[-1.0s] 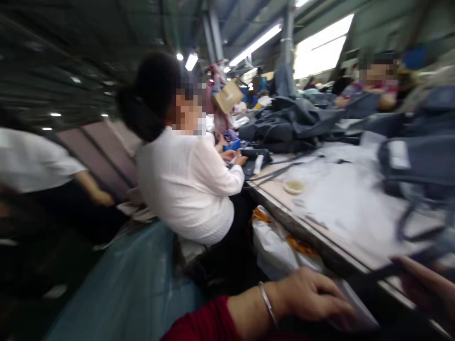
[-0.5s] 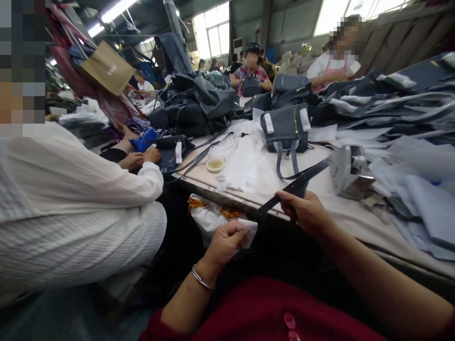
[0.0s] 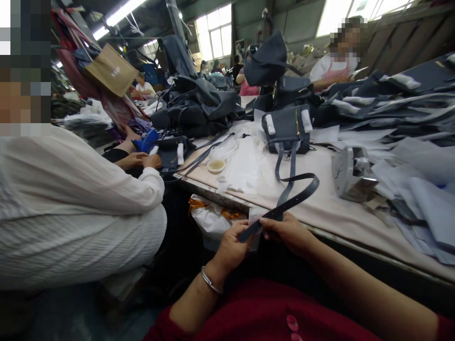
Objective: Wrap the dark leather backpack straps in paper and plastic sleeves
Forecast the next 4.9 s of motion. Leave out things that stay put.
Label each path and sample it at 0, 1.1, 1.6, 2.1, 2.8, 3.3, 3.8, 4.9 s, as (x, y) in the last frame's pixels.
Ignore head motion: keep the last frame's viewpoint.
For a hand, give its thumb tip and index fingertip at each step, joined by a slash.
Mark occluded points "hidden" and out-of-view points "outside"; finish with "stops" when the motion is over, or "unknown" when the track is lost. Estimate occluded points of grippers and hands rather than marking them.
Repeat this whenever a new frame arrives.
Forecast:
dark leather backpack: (287, 128) (283, 131) (279, 132) (276, 134) (297, 120) (299, 122) (300, 120) (297, 129)
translucent plastic strap sleeve: (255, 225) (240, 243) (246, 240) (251, 238) (264, 228) (259, 219) hidden (295, 225)
left hand: (256, 235)/(259, 231) (245, 231)/(247, 235) (254, 238)/(255, 234) (254, 219)/(258, 220) (272, 205)/(274, 209) (291, 247)/(294, 243) (286, 222)/(284, 231) (280, 187)/(280, 197)
right hand: (260, 220)/(260, 229) (265, 212)/(265, 212) (250, 226)/(251, 221) (257, 212)/(256, 215) (282, 220)/(266, 228) (308, 193)/(290, 193) (302, 201)/(296, 209) (314, 207)/(309, 218)

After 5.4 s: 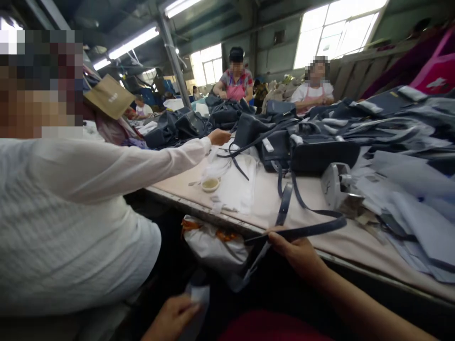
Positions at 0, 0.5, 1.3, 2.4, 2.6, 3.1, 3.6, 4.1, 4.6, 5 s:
dark leather backpack: (277, 150) (269, 155) (273, 155) (269, 153) (270, 155) (271, 153) (275, 150) (271, 136) (273, 127) (267, 124)
translucent plastic strap sleeve: (262, 254) (277, 205) (279, 204) (268, 230) (267, 215) (262, 207) (258, 201) (262, 161) (270, 149) (250, 143)
translucent plastic strap sleeve: (198, 301) (243, 256) (247, 264) (244, 271) (248, 265) (248, 264) (248, 256) (250, 205) (261, 179) (246, 169)
left hand: (217, 265)/(213, 273) (241, 253)/(247, 251) (248, 250)/(249, 255) (253, 251)/(258, 257) (249, 255)/(254, 262) (251, 243)/(256, 247) (253, 226)/(256, 229) (259, 184)/(260, 192) (266, 166)/(266, 177) (250, 156)/(248, 159)
right hand: (271, 233)/(267, 237) (270, 227)/(269, 233) (269, 233)/(267, 237) (255, 256)/(242, 241) (268, 237)/(252, 228) (257, 232)/(246, 228) (269, 184)/(257, 189) (265, 168)/(254, 174) (267, 148)/(259, 158) (255, 133)/(246, 142)

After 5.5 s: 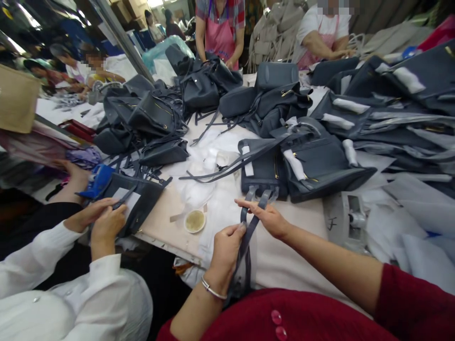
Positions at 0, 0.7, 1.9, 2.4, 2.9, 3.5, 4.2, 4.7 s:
translucent plastic strap sleeve: (245, 210) (258, 194) (256, 192) (259, 200) (262, 189) (250, 191) (256, 183) (255, 184)
translucent plastic strap sleeve: (240, 251) (255, 229) (263, 210) (266, 199) (270, 187) (258, 189) (267, 183) (265, 184)
left hand: (246, 226)/(247, 225) (258, 216)/(259, 221) (266, 200)/(264, 209) (264, 186)/(261, 193) unknown
right hand: (251, 205)/(238, 203) (263, 194)/(254, 199) (266, 187)/(260, 191) (269, 202)/(266, 198) (260, 192)/(259, 193) (257, 210)/(250, 207) (250, 198)/(249, 201) (249, 195)/(248, 198)

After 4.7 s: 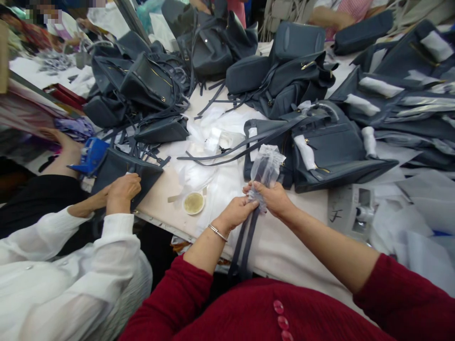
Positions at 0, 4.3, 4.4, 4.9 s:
dark leather backpack: (267, 150) outside outside outside
dark leather backpack: (336, 150) (336, 150) (341, 150) (319, 158)
translucent plastic strap sleeve: (261, 169) outside hidden hidden
translucent plastic strap sleeve: (273, 169) outside hidden hidden
left hand: (260, 203)/(262, 210) outside (333, 106)/(318, 104) (292, 137)/(289, 133)
right hand: (253, 180)/(252, 183) outside (448, 133)/(442, 131) (318, 154)/(323, 162)

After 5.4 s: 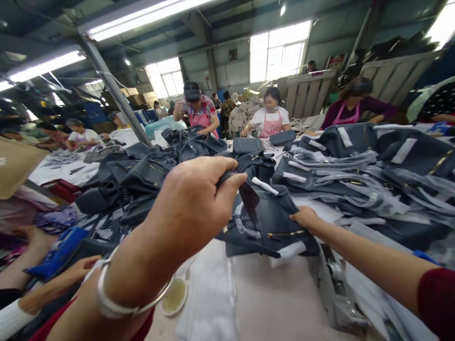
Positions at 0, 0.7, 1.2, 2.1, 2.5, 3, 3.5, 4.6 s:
dark leather backpack: (267, 223) (260, 215) (256, 232) outside outside outside outside outside
left hand: (248, 182)/(239, 171) outside outside outside outside unknown

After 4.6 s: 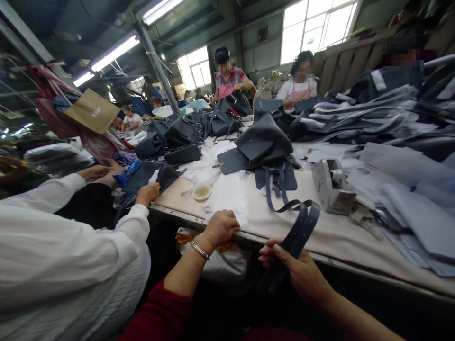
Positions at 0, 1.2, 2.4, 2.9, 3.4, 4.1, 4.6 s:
dark leather backpack: (274, 170) (303, 185) (266, 185) (262, 185) (259, 186) (265, 177) (269, 172)
translucent plastic strap sleeve: (237, 204) (258, 246) (250, 239) (211, 292) (180, 336) (257, 274) (264, 253)
left hand: (240, 228)/(238, 229) (249, 284)/(254, 285) (250, 243)/(249, 217) unknown
right hand: (276, 245)/(268, 244) (331, 231)/(316, 226) (262, 264)/(250, 256) (247, 268)/(242, 275) (236, 255)/(231, 260) (259, 253)/(266, 261) (267, 242)/(272, 250)

